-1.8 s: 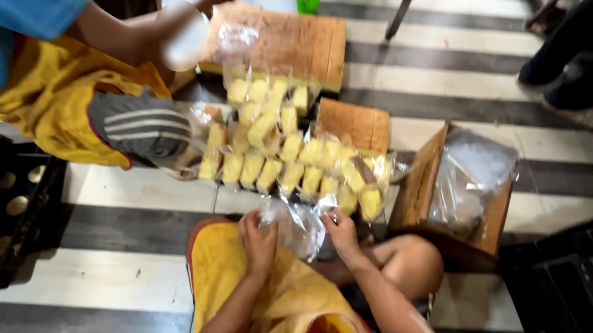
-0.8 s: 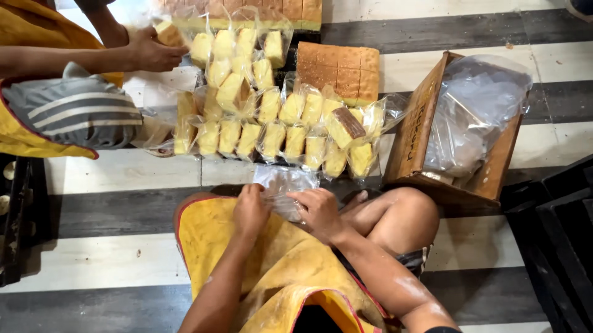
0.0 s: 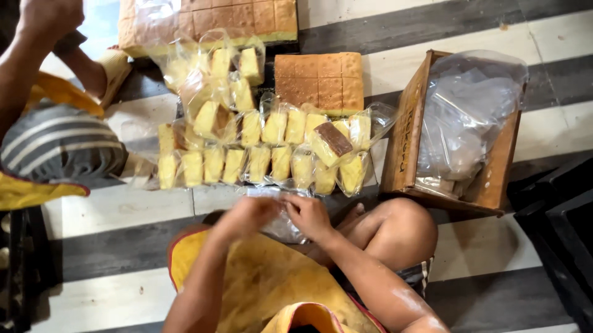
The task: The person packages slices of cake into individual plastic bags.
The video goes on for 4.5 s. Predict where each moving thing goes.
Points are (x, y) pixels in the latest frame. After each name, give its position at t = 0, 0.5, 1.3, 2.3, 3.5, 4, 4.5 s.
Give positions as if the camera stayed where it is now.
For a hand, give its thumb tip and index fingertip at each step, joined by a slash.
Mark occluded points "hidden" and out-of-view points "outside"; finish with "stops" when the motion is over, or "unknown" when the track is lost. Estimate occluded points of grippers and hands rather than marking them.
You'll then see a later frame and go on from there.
yellow cake slice with brown top: (285, 92) (284, 88) (259, 217) (262, 210) (248, 190) (298, 225) (252, 198)
clear plastic bag: (283, 220) (281, 214) (289, 221) (261, 219) (249, 207) (292, 233) (254, 216)
left hand: (271, 208)/(276, 201) (283, 88)/(277, 97) (254, 223)/(245, 199) (256, 215)/(249, 203) (261, 206)/(240, 190) (299, 243)/(289, 211) (252, 218)/(250, 197)
right hand: (286, 206)/(282, 199) (278, 208)/(280, 208) (289, 195)/(291, 193) (279, 223)/(276, 222) (272, 243)/(273, 236) (303, 195)/(304, 195) (276, 242)/(286, 228)

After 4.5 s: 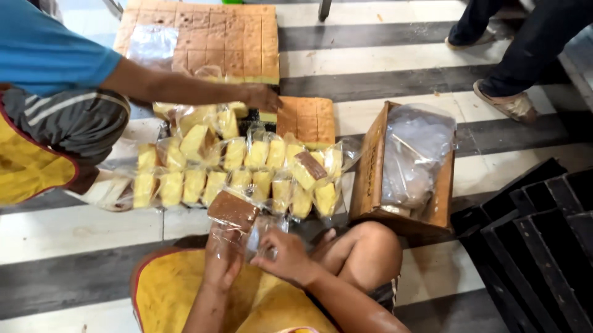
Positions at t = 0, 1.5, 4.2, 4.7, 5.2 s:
yellow cake slice with brown top: (233, 212) (264, 111) stops
clear plastic bag: (237, 224) (264, 110) stops
left hand: (233, 230)/(231, 212) (251, 213)/(244, 214) unknown
right hand: (255, 254)/(265, 240) (285, 196)/(284, 200) unknown

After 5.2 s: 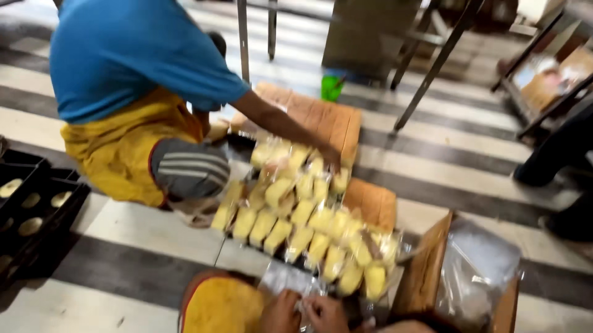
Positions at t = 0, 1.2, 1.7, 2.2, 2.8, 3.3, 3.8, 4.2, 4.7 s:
yellow cake slice with brown top: (352, 211) (352, 211) (352, 211) (357, 217) (295, 306) outside (288, 319) (284, 313) (284, 286)
clear plastic bag: (302, 313) (321, 302) (306, 308) (306, 310) (309, 322) outside (285, 314) (285, 314) (283, 297)
left hand: (295, 314)/(297, 300) outside/(291, 327) (339, 217)/(338, 216) (348, 223)/(332, 218) (277, 317)/(268, 294) outside/(293, 311) (281, 318)/(271, 302) (270, 321)/(272, 311) (275, 299)/(265, 284)
right hand: (306, 318)/(307, 314) (306, 312)/(305, 306) (308, 306)/(308, 304) (304, 311)/(306, 309) (308, 305)/(308, 303) (304, 317)/(303, 315) (295, 330)/(295, 325) outside outside

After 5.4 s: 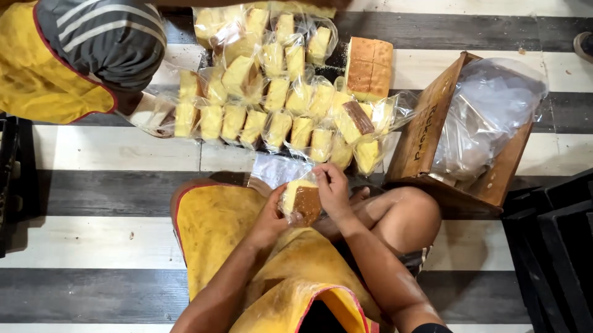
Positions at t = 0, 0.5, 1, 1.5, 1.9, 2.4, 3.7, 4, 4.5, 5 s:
yellow cake slice with brown top: (302, 202) (279, 156) (277, 151) (318, 53) (319, 61) (312, 66) stops
clear plastic bag: (302, 199) (283, 169) (279, 162) (315, 55) (318, 61) (312, 65) stops
clear plastic bag: hidden hidden hidden hidden hidden (301, 189) (289, 196) (294, 202) (286, 189) (292, 196)
left hand: (301, 218)/(291, 186) (273, 179)/(273, 158) (284, 168)/(251, 150) (325, 73)/(297, 38) (318, 72)/(304, 55) (300, 198)/(294, 183) (279, 184)/(275, 187) (297, 203)/(298, 199) (278, 193)/(267, 171) (294, 194)/(291, 184)
right hand: (316, 171)/(316, 172) (290, 206)/(303, 190) (284, 209)/(289, 204) (284, 197)/(288, 197) (288, 185)/(290, 185) (298, 178)/(298, 176) (295, 183)/(302, 189) (292, 190)/(297, 198) (294, 193)/(288, 189) (290, 177)/(287, 171)

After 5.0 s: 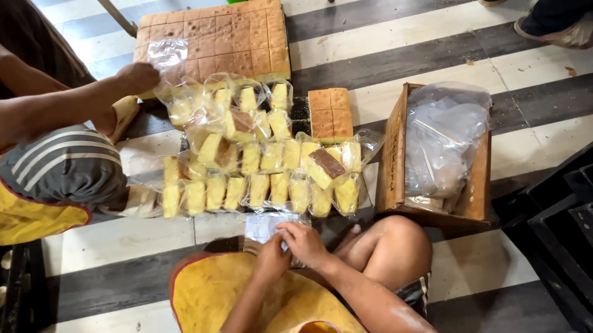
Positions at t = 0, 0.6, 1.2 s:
clear plastic bag: (289, 248) (273, 238) (278, 232)
left hand: (292, 245)/(287, 235) (304, 119)/(300, 112) (321, 116)/(302, 114)

